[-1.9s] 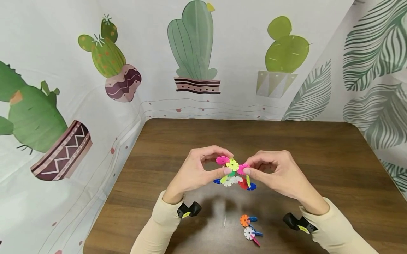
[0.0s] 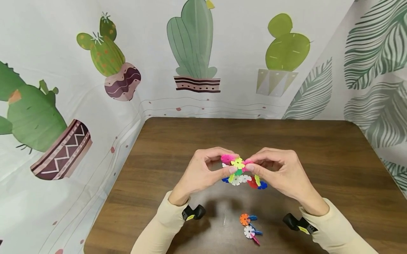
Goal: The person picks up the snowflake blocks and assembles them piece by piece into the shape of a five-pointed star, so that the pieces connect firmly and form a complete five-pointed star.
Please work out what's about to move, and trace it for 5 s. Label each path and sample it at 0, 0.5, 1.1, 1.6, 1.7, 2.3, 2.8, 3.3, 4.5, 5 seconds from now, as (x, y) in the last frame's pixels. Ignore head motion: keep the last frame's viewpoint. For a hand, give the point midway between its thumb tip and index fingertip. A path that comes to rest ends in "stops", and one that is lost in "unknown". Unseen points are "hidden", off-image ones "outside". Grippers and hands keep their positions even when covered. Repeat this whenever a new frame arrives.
multicolored snowflake block assembly: (240, 174) (238, 173) (222, 160) (220, 160) (220, 160) (221, 161) (223, 162) (226, 166) (232, 172) (233, 176)
orange and blue snowflake piece: (247, 219) (247, 219) (247, 219) (247, 219) (247, 221) (248, 208) (253, 196) (262, 177) (256, 170) (257, 172)
pink snowflake block: (248, 164) (245, 164) (226, 150) (222, 149) (222, 149) (224, 150) (225, 152) (230, 156) (239, 170) (241, 171)
left hand: (238, 166) (245, 163) (226, 148) (221, 147) (222, 147) (224, 148) (225, 149) (230, 153) (238, 167) (241, 171)
right hand: (248, 169) (246, 168) (253, 181) (246, 219) (245, 221) (254, 211) (245, 203) (255, 179) (251, 174) (249, 178)

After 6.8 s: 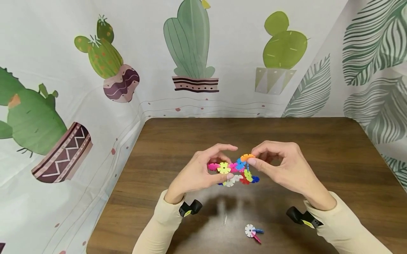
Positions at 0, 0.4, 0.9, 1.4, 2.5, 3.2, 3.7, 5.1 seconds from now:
multicolored snowflake block assembly: (232, 176) (235, 175) (240, 176) (228, 169) (202, 159) (204, 159) (206, 161) (209, 165)
orange and blue snowflake piece: (244, 161) (242, 161) (239, 164) (225, 156) (194, 142) (195, 143) (197, 145) (201, 147)
white snowflake block: hidden hidden hidden hidden (225, 163) (227, 165) (233, 156) (235, 154)
left hand: (236, 165) (237, 168) (242, 169) (227, 161) (196, 147) (198, 147) (200, 148) (204, 152)
right hand: (250, 164) (246, 162) (242, 165) (248, 157) (229, 167) (227, 166) (233, 158) (237, 157)

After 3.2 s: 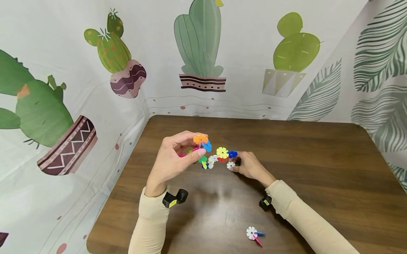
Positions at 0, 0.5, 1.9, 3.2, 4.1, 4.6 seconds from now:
multicolored snowflake block assembly: (211, 159) (213, 161) (216, 165) (217, 167) (224, 169) (223, 168)
orange and blue snowflake piece: (203, 143) (205, 144) (209, 146) (211, 148) (219, 149) (217, 147)
white snowflake block: (231, 166) (238, 157) (243, 155) (234, 159) stops
left hand: (206, 146) (208, 148) (212, 152) (214, 153) (221, 155) (220, 152)
right hand: (231, 167) (238, 159) (245, 158) (235, 161) stops

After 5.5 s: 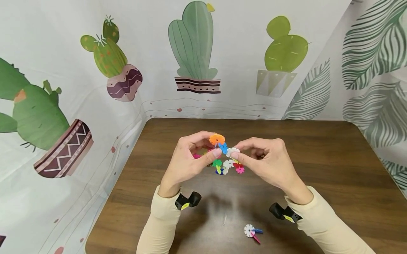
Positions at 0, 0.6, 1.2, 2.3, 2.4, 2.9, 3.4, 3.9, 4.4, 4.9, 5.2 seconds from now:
multicolored snowflake block assembly: (224, 164) (226, 164) (230, 165) (236, 167) (236, 167) (238, 166) (238, 164) (225, 153) (220, 152) stops
orange and blue snowflake piece: (219, 143) (221, 143) (224, 143) (228, 146) (228, 146) (228, 144) (224, 146) (208, 138) (201, 137) stops
white snowflake block: (233, 152) (235, 153) (239, 152) (243, 153) (243, 153) (243, 149) (238, 151) (223, 142) (217, 140) stops
left hand: (222, 147) (224, 147) (228, 149) (233, 150) (233, 151) (236, 148) (237, 152) (221, 143) (215, 140) stops
right hand: (234, 156) (236, 156) (240, 156) (244, 157) (244, 157) (245, 151) (244, 150) (254, 142) (244, 152) (238, 169) (239, 169)

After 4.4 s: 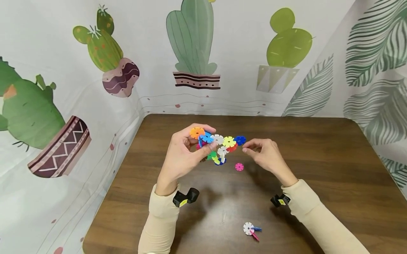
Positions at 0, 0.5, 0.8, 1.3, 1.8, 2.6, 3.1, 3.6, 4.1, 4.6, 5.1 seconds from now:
multicolored snowflake block assembly: (221, 151) (221, 152) (221, 152) (223, 153) (224, 156) (228, 160) (229, 152) (231, 151) (223, 147) (220, 157) (223, 169)
orange and blue snowflake piece: (202, 135) (202, 136) (203, 137) (204, 137) (207, 139) (208, 138) (215, 129) (219, 132) (232, 130) (244, 150) (253, 173)
white snowflake block: (218, 139) (218, 140) (219, 141) (220, 142) (222, 145) (222, 144) (225, 135) (228, 137) (230, 143) (233, 149) (237, 167)
pink snowflake block: (239, 167) (239, 167) (238, 166) (239, 165) (253, 147) (259, 153) (259, 149) (258, 150) (259, 147) (268, 141) (259, 150)
pink snowflake block: hidden hidden hidden hidden hidden hidden (216, 141) (220, 145) (225, 150) (230, 155) (236, 173)
left hand: (216, 139) (217, 141) (217, 141) (218, 142) (220, 145) (218, 138) (220, 136) (237, 151) (225, 145) (213, 149) (215, 160)
right hand: (244, 150) (238, 167) (239, 167) (238, 164) (246, 146) (248, 156) (246, 148) (245, 147) (255, 141) (261, 139) (252, 154)

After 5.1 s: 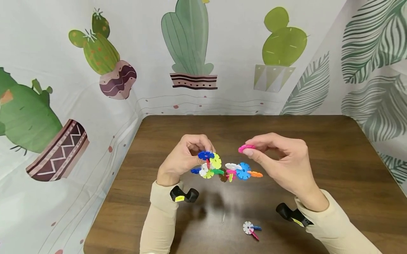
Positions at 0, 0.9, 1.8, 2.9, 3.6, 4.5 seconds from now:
multicolored snowflake block assembly: (218, 169) (220, 170) (226, 168) (231, 162) (231, 163) (236, 164)
orange and blue snowflake piece: (248, 172) (245, 180) (252, 176) (253, 173) (254, 176) (258, 175)
white snowflake block: (233, 167) (235, 173) (241, 169) (243, 166) (243, 168) (248, 168)
pink snowflake block: (247, 148) (233, 167) (243, 157) (242, 157) (242, 159) (245, 159)
pink snowflake block: (231, 172) hidden (239, 174) hidden hidden hidden
left hand: (211, 160) (218, 160) (226, 150) (230, 152) (230, 156) (233, 159)
right hand: (247, 153) (236, 170) (243, 165) (243, 161) (242, 162) (247, 163)

